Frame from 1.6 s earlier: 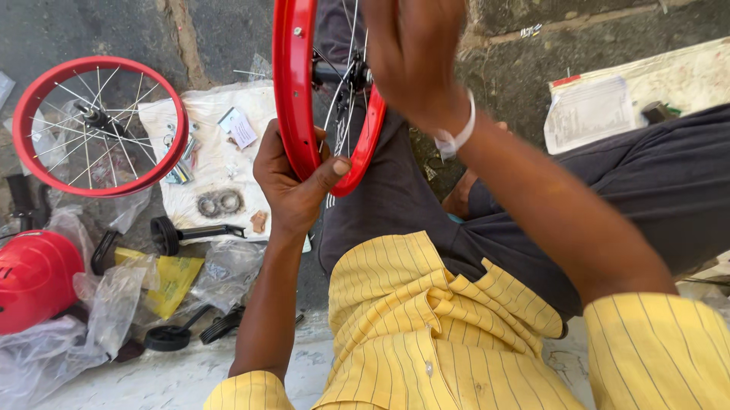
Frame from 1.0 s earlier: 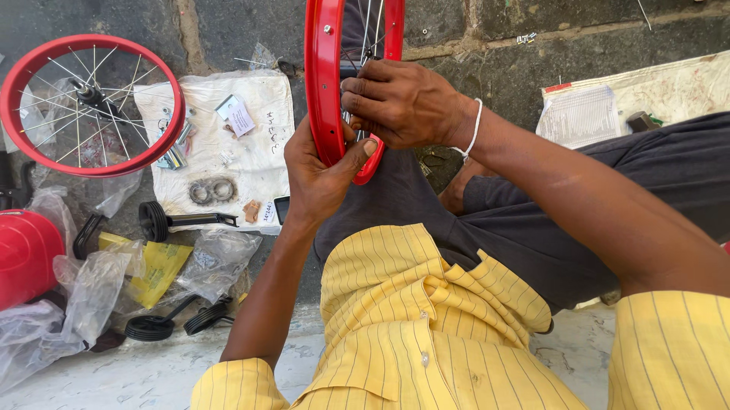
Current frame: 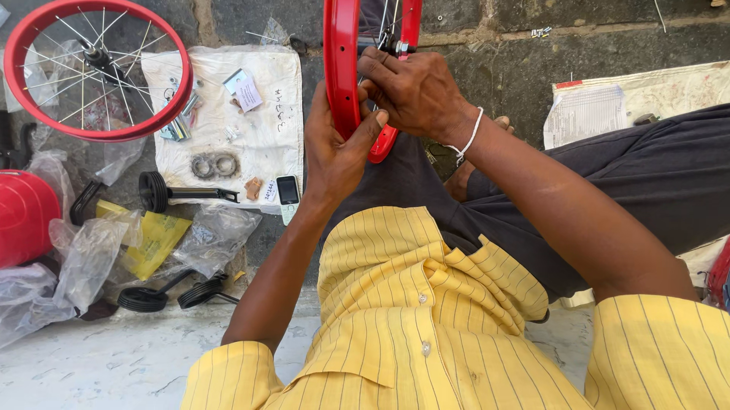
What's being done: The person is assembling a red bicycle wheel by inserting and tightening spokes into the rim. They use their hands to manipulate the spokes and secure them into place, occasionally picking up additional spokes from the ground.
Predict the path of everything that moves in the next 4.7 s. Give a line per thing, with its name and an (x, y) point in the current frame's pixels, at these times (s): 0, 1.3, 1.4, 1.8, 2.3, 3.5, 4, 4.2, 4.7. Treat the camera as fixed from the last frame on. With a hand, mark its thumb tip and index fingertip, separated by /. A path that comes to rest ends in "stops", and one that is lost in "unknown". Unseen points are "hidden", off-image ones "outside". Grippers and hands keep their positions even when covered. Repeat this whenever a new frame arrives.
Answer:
red bicycle wheel with black hub: (371, 48) (332, 24) (331, 23) (323, 29) (346, 36) (322, 49) stops
left hand: (383, 117)/(361, 91) (294, 87)/(311, 93) (292, 89)/(310, 96) (311, 84)/(325, 95) (409, 90)/(377, 55) (398, 95)/(365, 43) (400, 100)/(367, 44) (399, 97)/(365, 42) (403, 99)/(371, 47)
right hand: (359, 92)/(359, 65) (539, 34)/(551, 28) (531, 31)/(539, 29) (522, 30)/(527, 30) outside (371, 72)/(358, 60) (372, 76)/(365, 61) (369, 69)/(361, 56) (379, 75)/(371, 58)

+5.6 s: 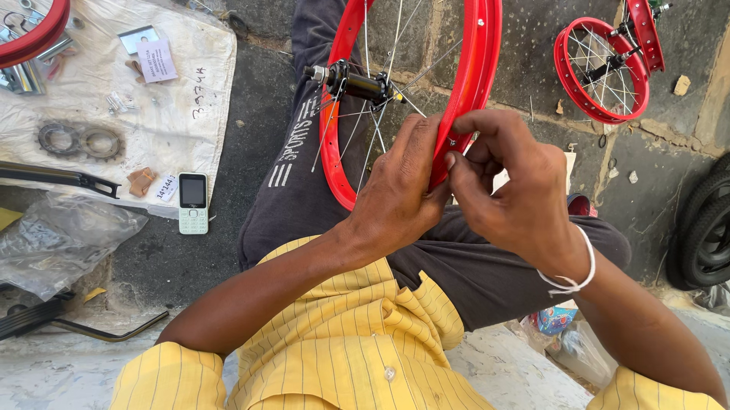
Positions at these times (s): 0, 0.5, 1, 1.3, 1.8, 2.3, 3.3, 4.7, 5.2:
red bicycle wheel with black hub: (397, 87) (396, 86) (399, 87) (398, 88) (401, 91) (400, 88) (433, 106) (346, 109) (332, 116)
left hand: (450, 173)/(451, 115) (451, 174)/(450, 118) (450, 180)/(452, 120) (450, 179)/(450, 120) (445, 181)/(450, 121) (444, 178)/(451, 120) (461, 40)/(491, 30) (279, 152)/(268, 114) (279, 174)/(268, 124)
right hand: (453, 151)/(461, 131) (451, 152)/(459, 136) (453, 152)/(464, 142) (451, 154)/(460, 141) (453, 158)/(463, 144) (452, 150)/(463, 138) (563, 152)/(570, 151) unknown

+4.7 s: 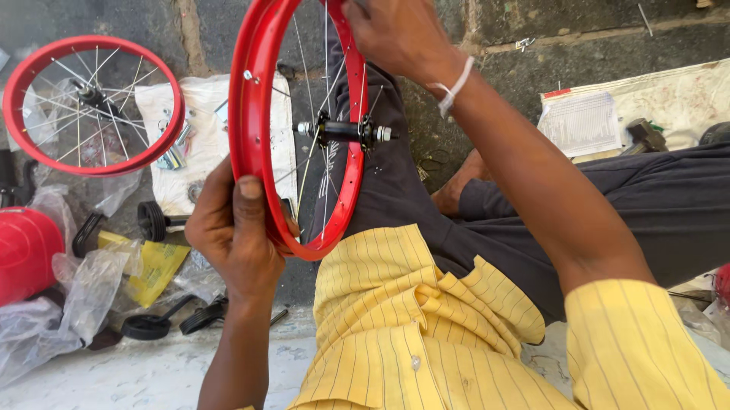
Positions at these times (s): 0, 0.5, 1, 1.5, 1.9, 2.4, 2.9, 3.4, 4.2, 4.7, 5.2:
red bicycle wheel with black hub: (308, 125) (326, 130) (331, 120) (315, 129) (303, 119) (332, 107) (330, 87) (328, 85) (323, 95) (324, 97) (349, 102)
left hand: (247, 184)/(252, 154) (255, 200)/(255, 161) (293, 186)/(288, 152) (297, 177)/(294, 140) (266, 145)/(272, 118) (339, 173)/(299, 120) (350, 139)/(298, 93) (352, 145)/(297, 92) (341, 154)/(292, 106) (272, 180)/(302, 122) (334, 125)/(312, 65)

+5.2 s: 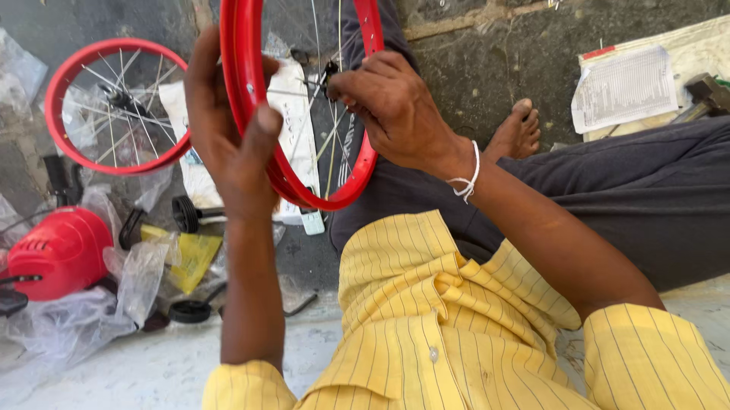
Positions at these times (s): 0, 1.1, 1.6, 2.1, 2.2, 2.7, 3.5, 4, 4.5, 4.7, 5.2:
red bicycle wheel with black hub: (308, 80) (312, 30) (322, 38) (333, 43) (331, 47) (311, 40) (314, 55) (302, 52) (321, 61) (330, 57) (354, 53)
small silver spoke nipple: hidden hidden hidden hidden hidden outside (303, 78) (326, 84) (291, 77) hidden hidden
left hand: (289, 105)/(269, 49) (340, 142)/(314, 65) (358, 148)/(331, 83) (380, 145)/(350, 78) (381, 147)/(349, 78) (363, 129)/(342, 73) (368, 152)/(343, 80) (353, 141)/(336, 83) (328, 119)/(308, 69) (262, 53)/(261, 39) (270, 36)/(292, 61)
right hand: (352, 96)/(336, 82) outside outside outside outside outside (313, 81)/(278, 25) (331, 44)/(330, 6) (360, 99)/(351, 90) (351, 96)/(344, 89) (361, 97)/(339, 75)

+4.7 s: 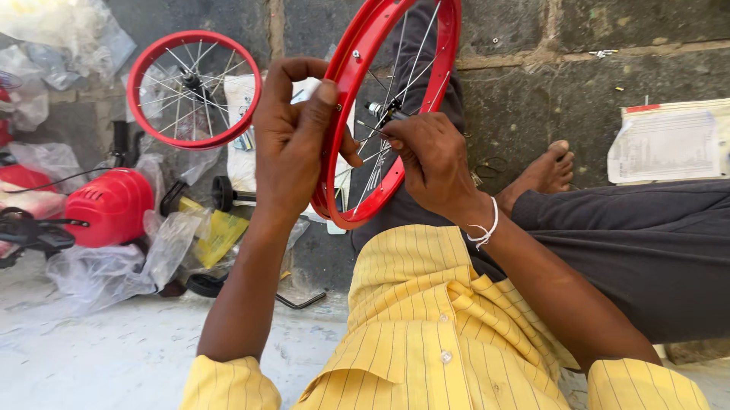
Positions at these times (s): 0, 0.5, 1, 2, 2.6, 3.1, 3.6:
red bicycle wheel with black hub: (386, 105) (409, 104) (412, 104) (405, 118) (425, 120) (421, 133) (415, 133)
small silver spoke nipple: hidden hidden hidden (365, 135) (378, 138) (389, 141) (378, 139)
left hand: (326, 96)/(325, 80) (334, 78)/(347, 102) (343, 78)/(347, 89) (376, 123)/(380, 78) (378, 113)/(386, 58) (394, 139)/(408, 85) (382, 149)/(388, 93)
right hand: (395, 141)/(391, 134) (405, 144)/(390, 121) (404, 139)/(388, 118) (408, 154)/(399, 137) (412, 150)/(401, 141) (417, 164)/(414, 144) (410, 165)/(407, 139)

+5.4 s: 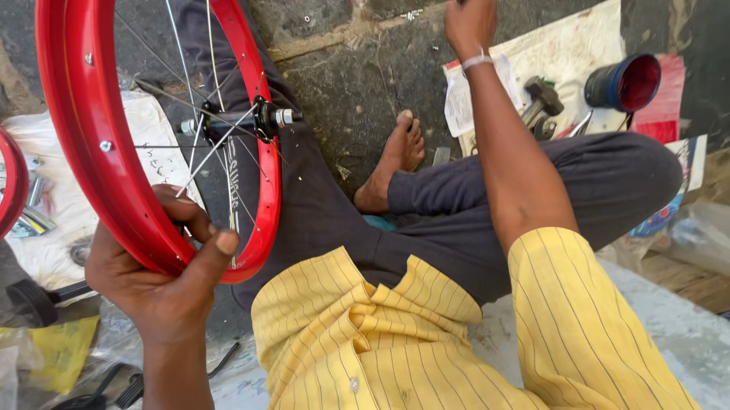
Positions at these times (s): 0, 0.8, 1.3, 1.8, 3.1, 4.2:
red bicycle wheel with black hub: (177, 120) (185, 136) (176, 166) (177, 164) (217, 170) (216, 168)
left hand: (232, 229)/(183, 204) (280, 224)/(244, 173) (282, 239)/(236, 187) (291, 252)/(236, 196) (127, 285)/(158, 265) (134, 291)/(139, 265)
right hand: (456, 18)/(461, 14) outside (247, 228)/(187, 197) (234, 244)/(157, 222) (190, 258)/(207, 238) (175, 270)/(176, 255)

